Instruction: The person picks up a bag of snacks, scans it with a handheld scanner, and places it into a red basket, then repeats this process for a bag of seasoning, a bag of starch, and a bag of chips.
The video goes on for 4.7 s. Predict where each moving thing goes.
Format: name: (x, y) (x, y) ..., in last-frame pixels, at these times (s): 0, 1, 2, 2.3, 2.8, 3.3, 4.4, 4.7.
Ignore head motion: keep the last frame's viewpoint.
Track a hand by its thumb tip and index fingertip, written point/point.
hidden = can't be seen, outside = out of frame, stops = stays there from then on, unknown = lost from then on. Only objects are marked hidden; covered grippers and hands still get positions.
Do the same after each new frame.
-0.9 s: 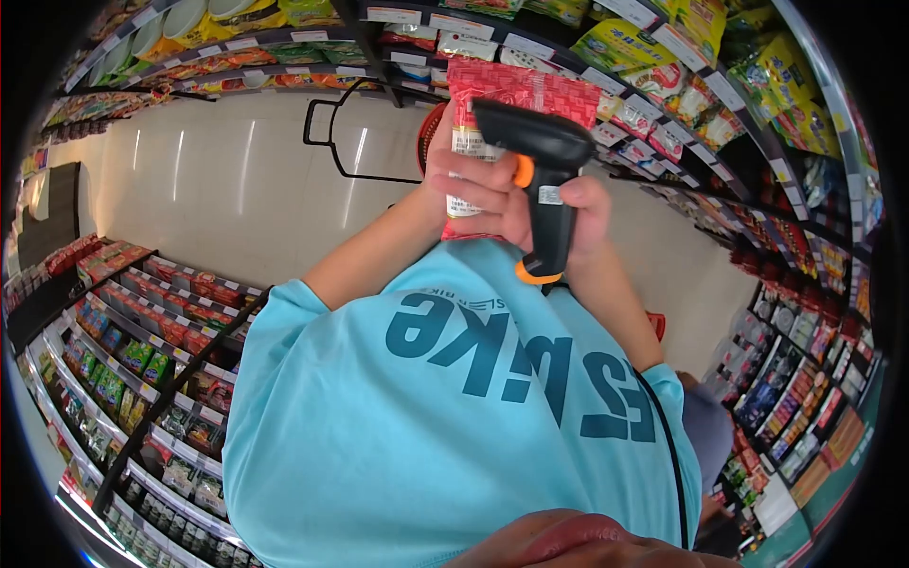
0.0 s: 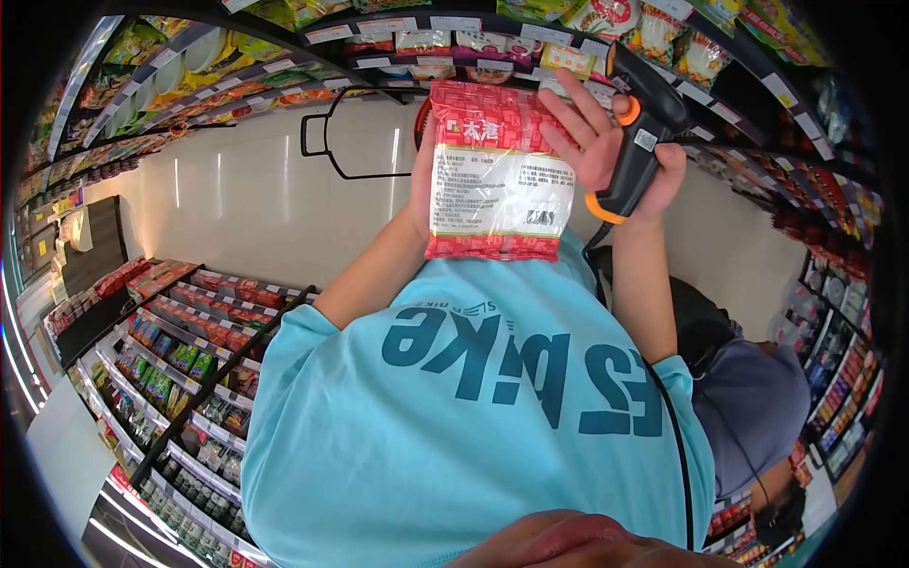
red and white packet: (500, 173) (531, 189) (465, 132) (466, 131) (462, 127) (461, 132) (466, 127) (477, 134)
black and orange barcode scanner: (643, 131) (713, 182) (668, 255) (667, 255) (665, 254) (661, 254) (676, 226) (654, 206)
left hand: (426, 111)/(506, 108) (553, 151)/(606, 157) (472, 116)/(528, 101) (475, 115)/(529, 98) (477, 109)/(529, 95) (460, 113)/(522, 98) (476, 144)/(457, 129) (419, 213)/(414, 215)
right hand: (676, 149)/(621, 100) (734, 202)/(701, 156) (661, 277)/(646, 265) (661, 278)/(647, 267) (658, 277)/(644, 263) (655, 278)/(640, 264) (671, 236)/(654, 221) (646, 211)/(635, 203)

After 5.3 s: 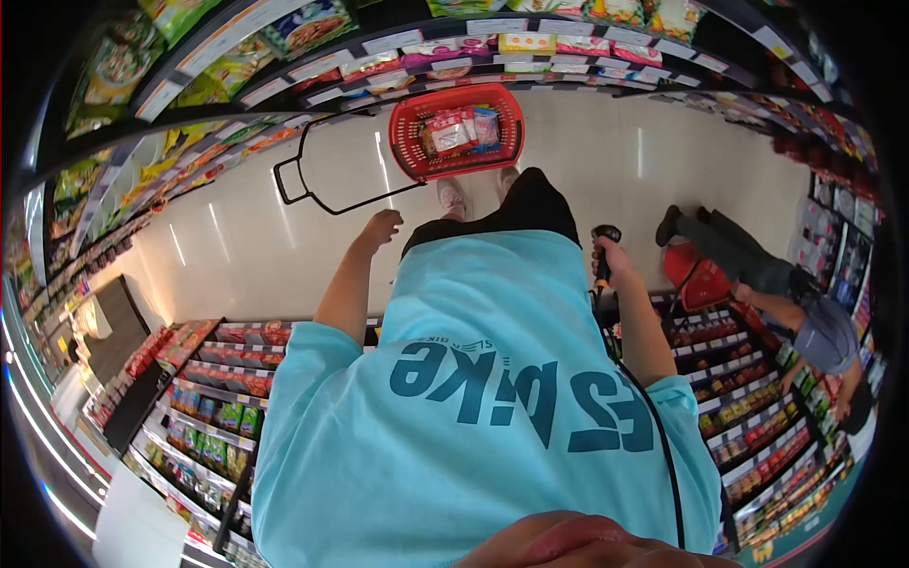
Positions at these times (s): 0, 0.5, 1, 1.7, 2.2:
black and orange barcode scanner: (605, 250) (650, 254) (687, 270) (690, 257) (689, 230)
pale yellow packet: (527, 44) (527, 44) (530, 46) (534, 48) (579, 91)
left hand: (401, 218)/(403, 217) (512, 95)/(502, 90) (543, 27)/(526, 18) (538, 46)/(521, 55) (575, 103)/(573, 105)
right hand: (596, 239)/(597, 246) (640, 248)/(639, 253) (681, 267)/(677, 272) (683, 256)/(677, 261) (680, 230)/(679, 236)

